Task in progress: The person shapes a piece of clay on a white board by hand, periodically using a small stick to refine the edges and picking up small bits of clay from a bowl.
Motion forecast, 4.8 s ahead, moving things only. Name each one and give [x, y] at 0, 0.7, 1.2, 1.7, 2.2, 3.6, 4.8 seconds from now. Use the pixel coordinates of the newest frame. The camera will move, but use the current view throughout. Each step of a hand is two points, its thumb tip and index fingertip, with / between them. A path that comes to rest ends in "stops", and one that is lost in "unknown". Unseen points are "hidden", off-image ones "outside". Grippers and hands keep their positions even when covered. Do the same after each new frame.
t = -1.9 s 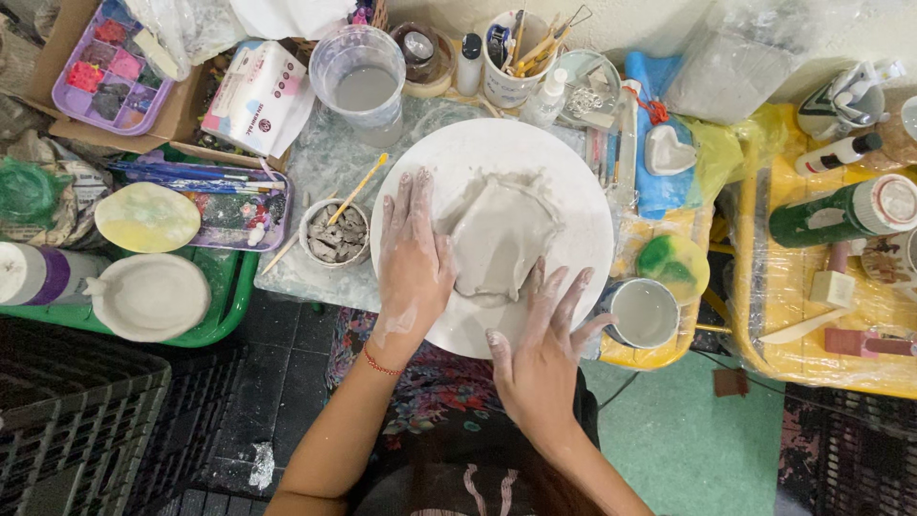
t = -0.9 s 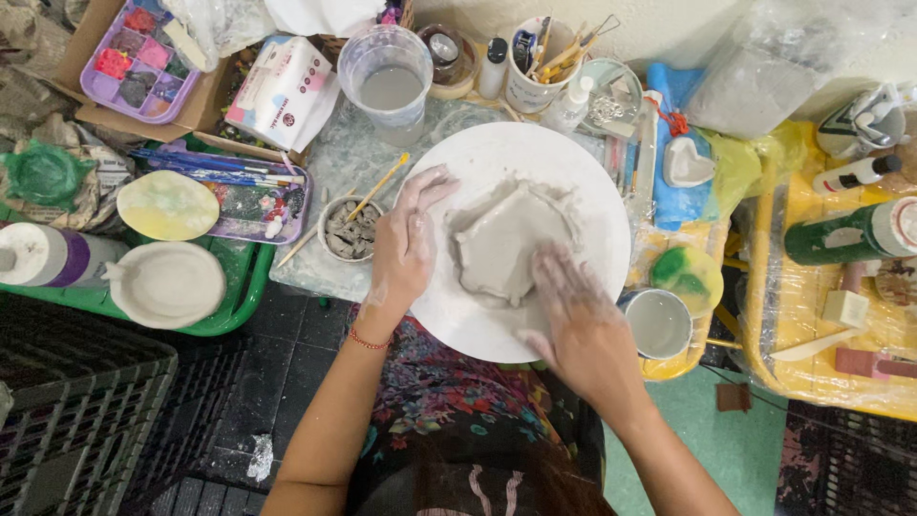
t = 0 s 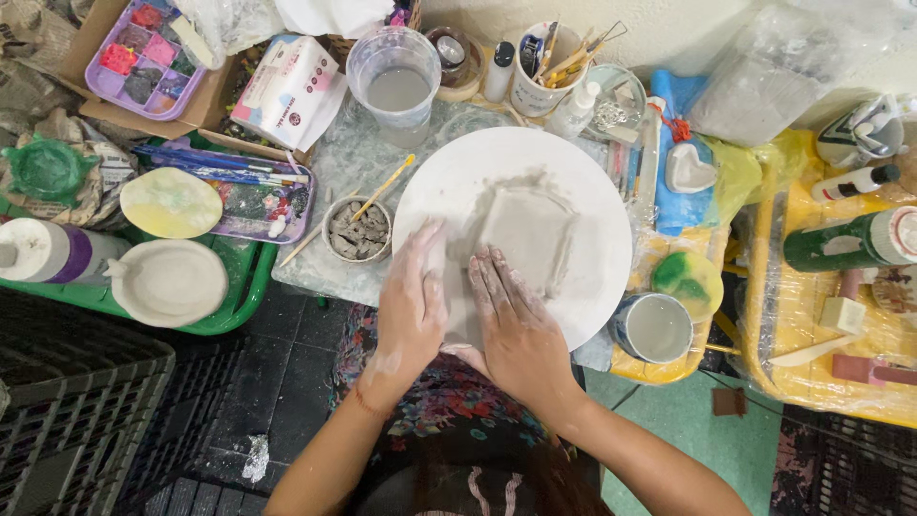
gray clay slab: [524, 244] [506, 238] stops
left hand: [433, 270]/[437, 224] [434, 327]/[418, 269] [430, 306]/[424, 239] [438, 294]/[429, 229] [440, 292]/[429, 228] [447, 299]/[430, 233] [447, 301]/[433, 234]
right hand: [448, 349]/[481, 262] [469, 329]/[501, 252] [468, 373]/[496, 291] [515, 362]/[539, 285] [516, 360]/[542, 296] [537, 316]/[556, 304] [543, 323]/[554, 305]

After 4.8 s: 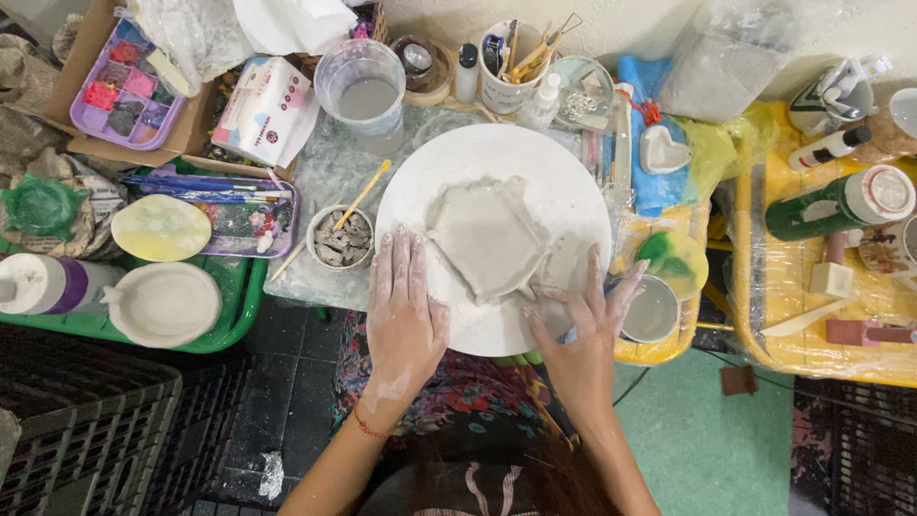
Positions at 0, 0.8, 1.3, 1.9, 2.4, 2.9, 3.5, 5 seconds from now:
small yellow sculpting stick: [362, 195] [362, 195] [362, 195] [362, 195] [362, 195] [362, 195] [362, 195] [504, 316]
left hand: [434, 302]/[413, 238] [434, 304]/[413, 239] [435, 305]/[413, 239] [407, 327]/[413, 273] [422, 327]/[423, 279] [437, 323]/[421, 263] [437, 326]/[424, 264] [472, 325]/[474, 304]
right hand: [530, 316]/[540, 297] [518, 300]/[557, 256] [534, 320]/[600, 249] [537, 326]/[569, 273] [502, 330]/[522, 278] [493, 339]/[490, 292] [481, 353]/[486, 299] [496, 324]/[496, 296]

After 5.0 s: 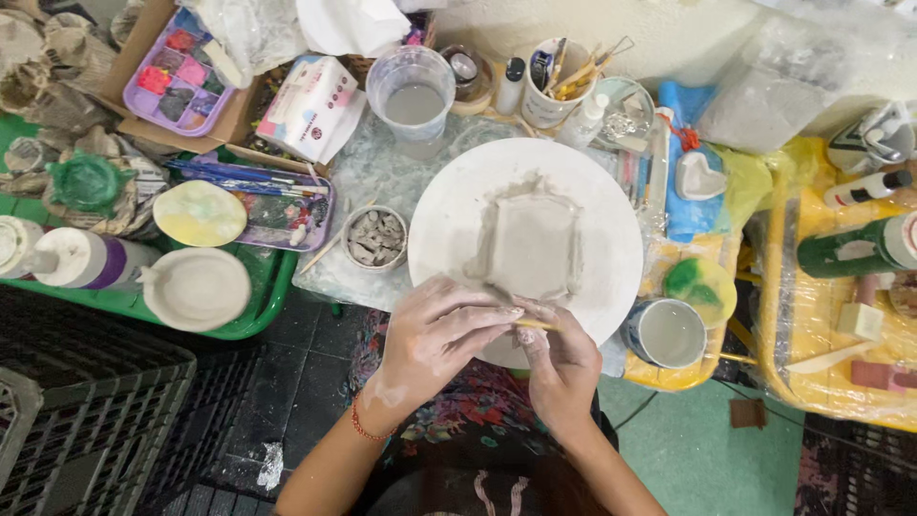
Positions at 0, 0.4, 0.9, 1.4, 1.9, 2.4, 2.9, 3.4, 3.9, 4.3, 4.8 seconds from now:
small yellow sculpting stick: [533, 324] [629, 332] [613, 337] [685, 345] [571, 331] [569, 333] [581, 332] [585, 334] [585, 319] stops
left hand: [503, 330]/[509, 310] [519, 336]/[507, 284] [523, 341]/[490, 264] [535, 341]/[500, 273] [536, 342]/[497, 272] [536, 342]/[497, 272] [519, 341]/[491, 259] [507, 336]/[476, 245] [500, 337]/[480, 239] stops
right hand: [521, 331]/[523, 304] [636, 330]/[627, 322] [606, 339]/[611, 332] [673, 344]/[680, 338] [562, 338]/[570, 330] [561, 341]/[570, 334] [568, 338]/[573, 329] [572, 346]/[576, 331] [578, 333]/[580, 318] [572, 327]/[575, 315] [575, 323]/[588, 319]

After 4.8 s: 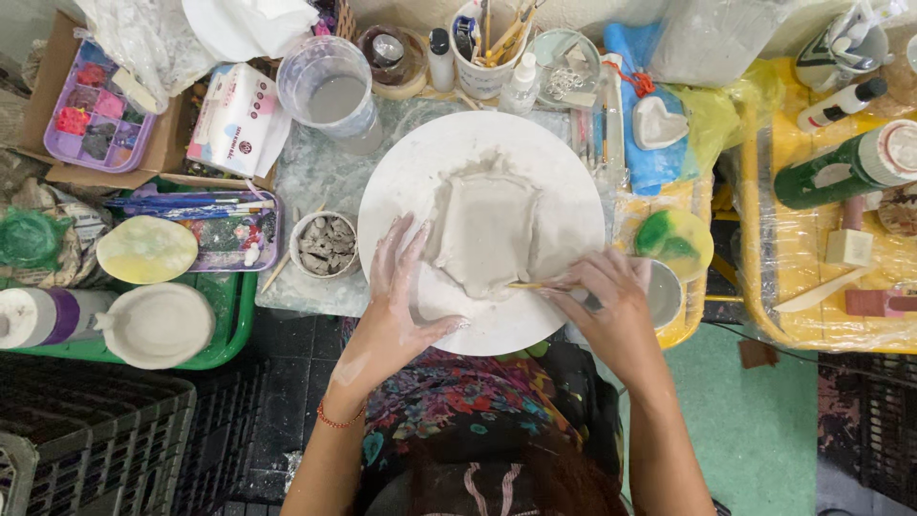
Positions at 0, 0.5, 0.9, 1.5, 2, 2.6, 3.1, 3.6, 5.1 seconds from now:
small yellow sculpting stick: [552, 287] [550, 289] [555, 290] [563, 304] [552, 309] [552, 309] [556, 311] [558, 315] [577, 226]
left hand: [464, 326]/[428, 225] [462, 327]/[429, 223] [462, 329]/[429, 224] [458, 321]/[419, 211] [456, 322]/[424, 210] [459, 322]/[427, 215] [468, 320]/[428, 220] [465, 326]/[428, 222] [447, 303]/[414, 228]
right hand: [546, 297]/[558, 290] [549, 300]/[557, 292] [554, 300]/[567, 289] [561, 314]/[567, 303] [550, 322]/[562, 314] [548, 321]/[559, 312] [553, 319]/[562, 310] [557, 325]/[566, 311] [590, 263]/[589, 237]

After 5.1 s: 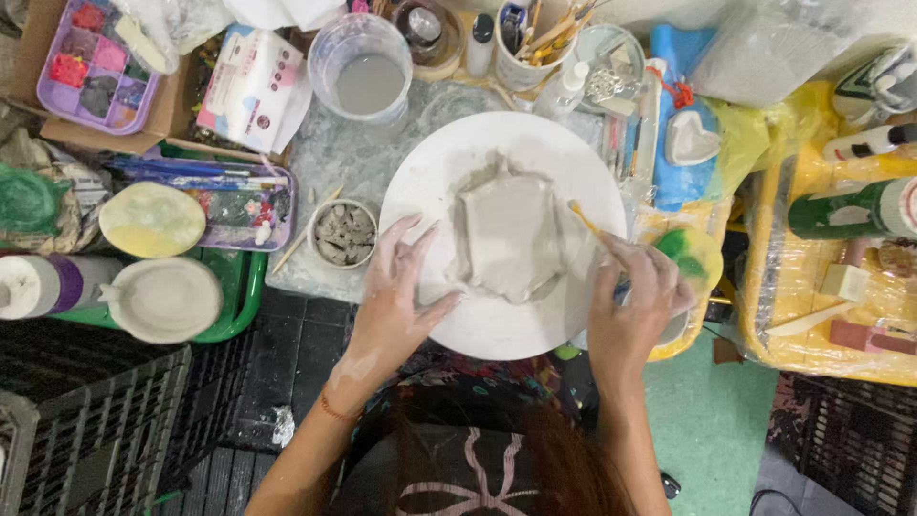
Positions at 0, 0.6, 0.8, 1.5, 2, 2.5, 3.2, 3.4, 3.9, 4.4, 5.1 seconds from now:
gray clay slab: [510, 236] [510, 236] [510, 236] [510, 236] [510, 236] [508, 228] [490, 228] stops
small yellow sculpting stick: [598, 234] [414, 244] stops
left hand: [461, 302]/[436, 226] [446, 293]/[432, 215] [447, 295]/[431, 215] [447, 297]/[432, 216] [452, 297]/[433, 218] [443, 283]/[421, 211] [393, 258]/[404, 226] [394, 249]/[401, 211] [405, 253]/[402, 207] [401, 244]/[397, 199] [408, 247]/[398, 201]
right hand: [605, 273]/[609, 248] [523, 344]/[533, 299] [533, 339]/[539, 295] [516, 350]/[521, 297] [525, 344]/[528, 293] [508, 330]/[517, 273] [475, 292]/[477, 233] [486, 293]/[486, 235] [499, 289]/[502, 231] [463, 299]/[471, 229] [443, 280]/[476, 205]

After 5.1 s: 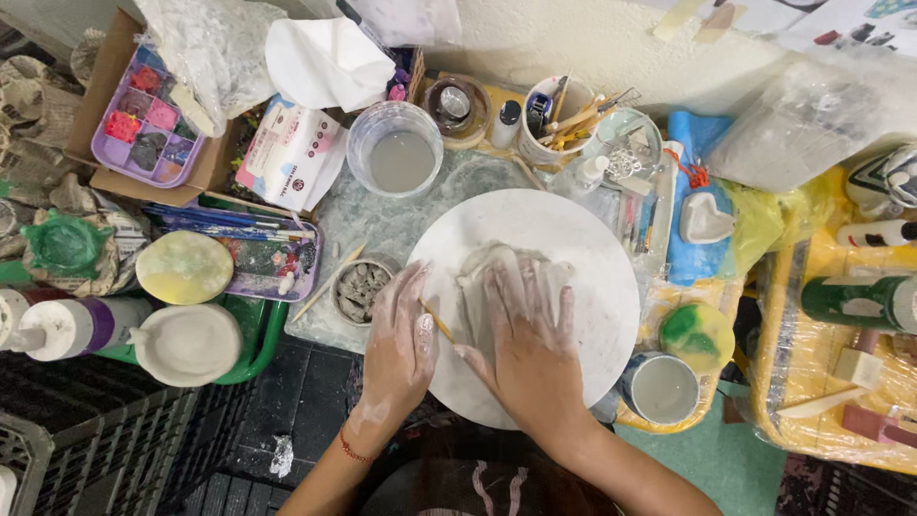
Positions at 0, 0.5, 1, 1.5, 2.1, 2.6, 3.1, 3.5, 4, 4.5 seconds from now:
left hand: [428, 317]/[421, 272] [426, 316]/[420, 271] [424, 311]/[421, 270] [425, 313]/[420, 270] [426, 312]/[424, 268] [418, 319]/[429, 283] [354, 316]/[337, 286] [358, 315]/[352, 284] [357, 302]/[353, 292] [352, 304]/[346, 275]
right hand: [460, 351]/[496, 279] [452, 367]/[478, 297] [472, 338]/[496, 273] [494, 365]/[494, 301] [494, 344]/[503, 280] [552, 341]/[551, 325] [549, 339]/[563, 307] [521, 339]/[536, 298] [525, 330]/[537, 287] [548, 330]/[553, 284]

